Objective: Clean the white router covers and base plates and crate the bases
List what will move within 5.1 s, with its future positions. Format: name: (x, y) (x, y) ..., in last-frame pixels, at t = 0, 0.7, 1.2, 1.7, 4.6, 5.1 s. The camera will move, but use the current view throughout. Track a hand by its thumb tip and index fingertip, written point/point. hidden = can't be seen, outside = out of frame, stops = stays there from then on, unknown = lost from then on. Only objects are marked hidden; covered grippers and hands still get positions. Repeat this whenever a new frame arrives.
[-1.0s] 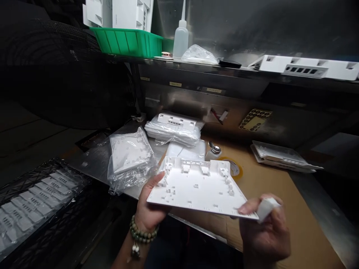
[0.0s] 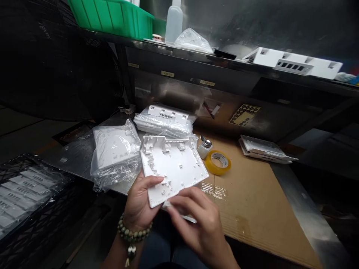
white router base plate: (173, 167) (157, 175) (164, 183) (172, 192) (65, 234) (94, 235)
small white wiping cloth: (171, 206) (223, 182) (227, 157) (224, 158) hidden hidden
left hand: (164, 175)/(155, 153) (134, 191)/(132, 163) unknown
right hand: (176, 204)/(172, 200) (221, 186)/(219, 182) (231, 159)/(228, 156) (228, 160)/(226, 158) unknown

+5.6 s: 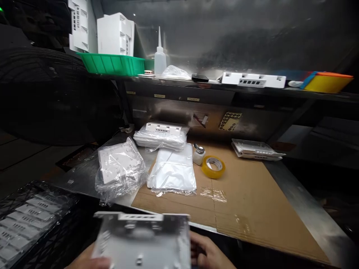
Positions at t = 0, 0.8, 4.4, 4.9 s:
white router base plate: (143, 241) (237, 206) (238, 188) (172, 170)
red air blow gun: (177, 252) (191, 233) hidden hidden
clear plastic bag: (173, 170) (178, 167) (238, 188) (172, 172)
left hand: (125, 242)/(130, 226) (170, 181)/(166, 173) (241, 214)/(247, 191) unknown
right hand: (195, 255)/(173, 235) (271, 214)/(256, 207) unknown

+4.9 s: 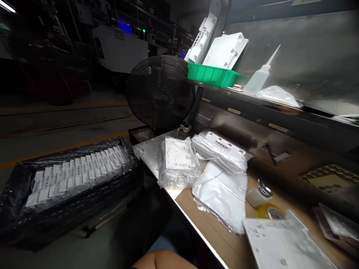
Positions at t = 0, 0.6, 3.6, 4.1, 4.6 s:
white router base plate: (244, 200) (180, 140) hidden hidden (169, 221)
clear plastic bag: (244, 203) (180, 145) hidden hidden (169, 221)
stack of bagged white base plates: (179, 159) (179, 159) hidden hidden (167, 218)

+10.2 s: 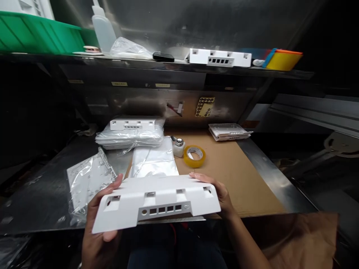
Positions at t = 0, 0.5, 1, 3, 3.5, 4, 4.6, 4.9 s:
small white wiping cloth: hidden hidden hidden (194, 148) (199, 171) (177, 187) (147, 210) (137, 234)
white Huawei router cover: (157, 200) (167, 202) (164, 203) (137, 209) (146, 196) (145, 193) (144, 189) (138, 188)
right hand: (200, 192)/(197, 179) (205, 200)/(202, 190) (209, 197)/(202, 193) (194, 151)/(195, 145) (198, 173)/(197, 167) (179, 191)/(175, 182) (147, 211)/(142, 206) (141, 234)/(138, 224)

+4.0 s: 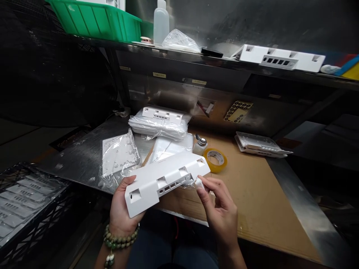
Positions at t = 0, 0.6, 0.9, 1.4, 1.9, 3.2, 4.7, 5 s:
small white wiping cloth: (199, 184) (168, 195) (159, 213) (214, 159) (207, 143) (210, 136) (170, 199) (170, 199)
white Huawei router cover: (163, 179) (164, 175) (160, 173) (146, 176) (122, 176) (128, 177) (142, 187) (142, 188)
right hand: (200, 189)/(199, 178) (168, 196)/(165, 190) (162, 215)/(162, 205) (212, 159)/(211, 152) (199, 145)/(202, 141) (208, 137)/(208, 135) (164, 197)/(160, 195) (164, 197)/(161, 196)

